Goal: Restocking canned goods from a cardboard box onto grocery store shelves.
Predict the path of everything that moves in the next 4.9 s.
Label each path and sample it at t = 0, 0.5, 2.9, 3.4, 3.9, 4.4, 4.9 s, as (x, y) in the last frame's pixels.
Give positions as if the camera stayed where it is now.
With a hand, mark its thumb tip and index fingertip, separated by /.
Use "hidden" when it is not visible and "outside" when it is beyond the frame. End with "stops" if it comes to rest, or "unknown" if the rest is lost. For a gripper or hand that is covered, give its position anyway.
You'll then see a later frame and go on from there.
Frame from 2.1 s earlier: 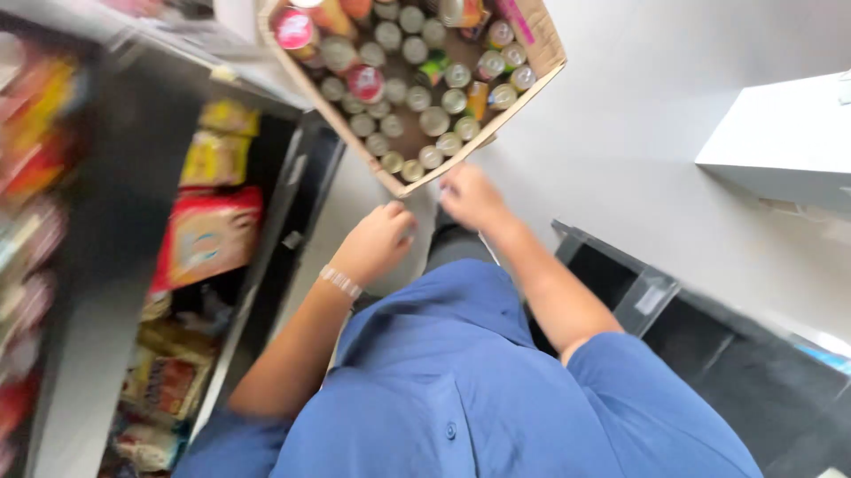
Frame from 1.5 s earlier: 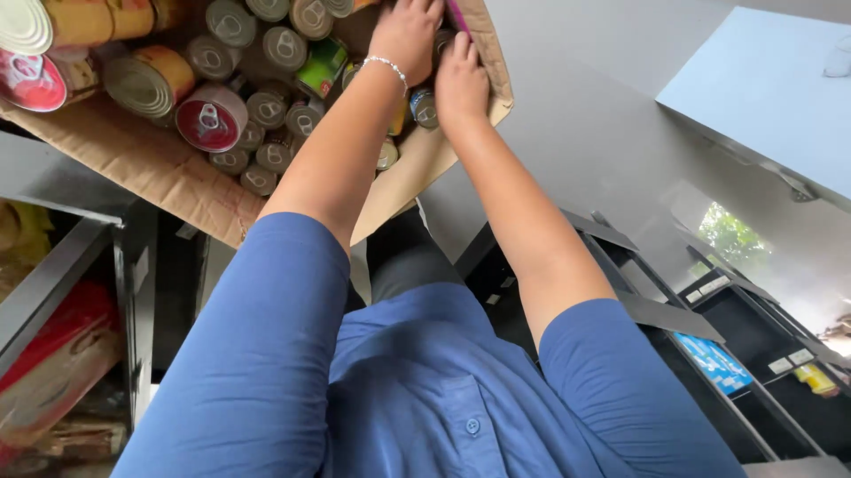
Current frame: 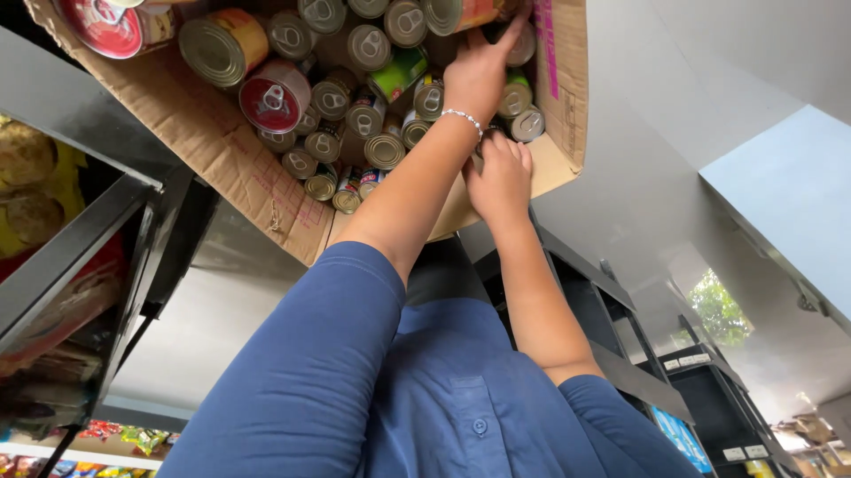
green and orange tuna can: (519, 42) (503, 64) (508, 148) outside outside outside outside
left hand: (489, 59)/(526, 5) (495, 91)/(502, 35) unknown
right hand: (465, 158)/(479, 139) (499, 144)/(550, 100) (485, 181)/(517, 140) outside outside outside outside

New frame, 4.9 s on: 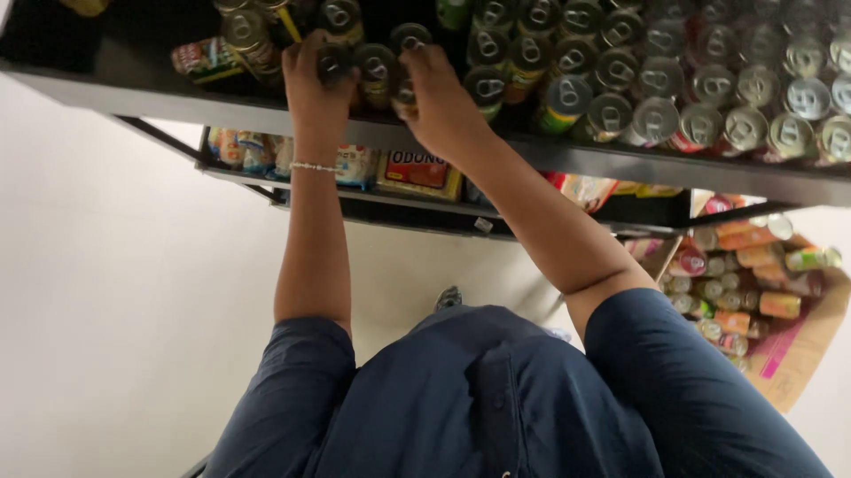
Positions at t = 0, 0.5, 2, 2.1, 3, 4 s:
green and orange can with gold end: hidden hidden hidden hidden (664, 360) (621, 340)
green tuna can with silver pull-tab lid: hidden hidden hidden hidden (724, 343) (690, 308)
left hand: (356, 74)/(321, 35) (582, 258)/(611, 257) unknown
right hand: (403, 111)/(404, 62) (584, 272)/(592, 258) (621, 366)/(644, 365) (625, 362)/(649, 364) (690, 366)/(701, 357) (616, 340)/(619, 323)

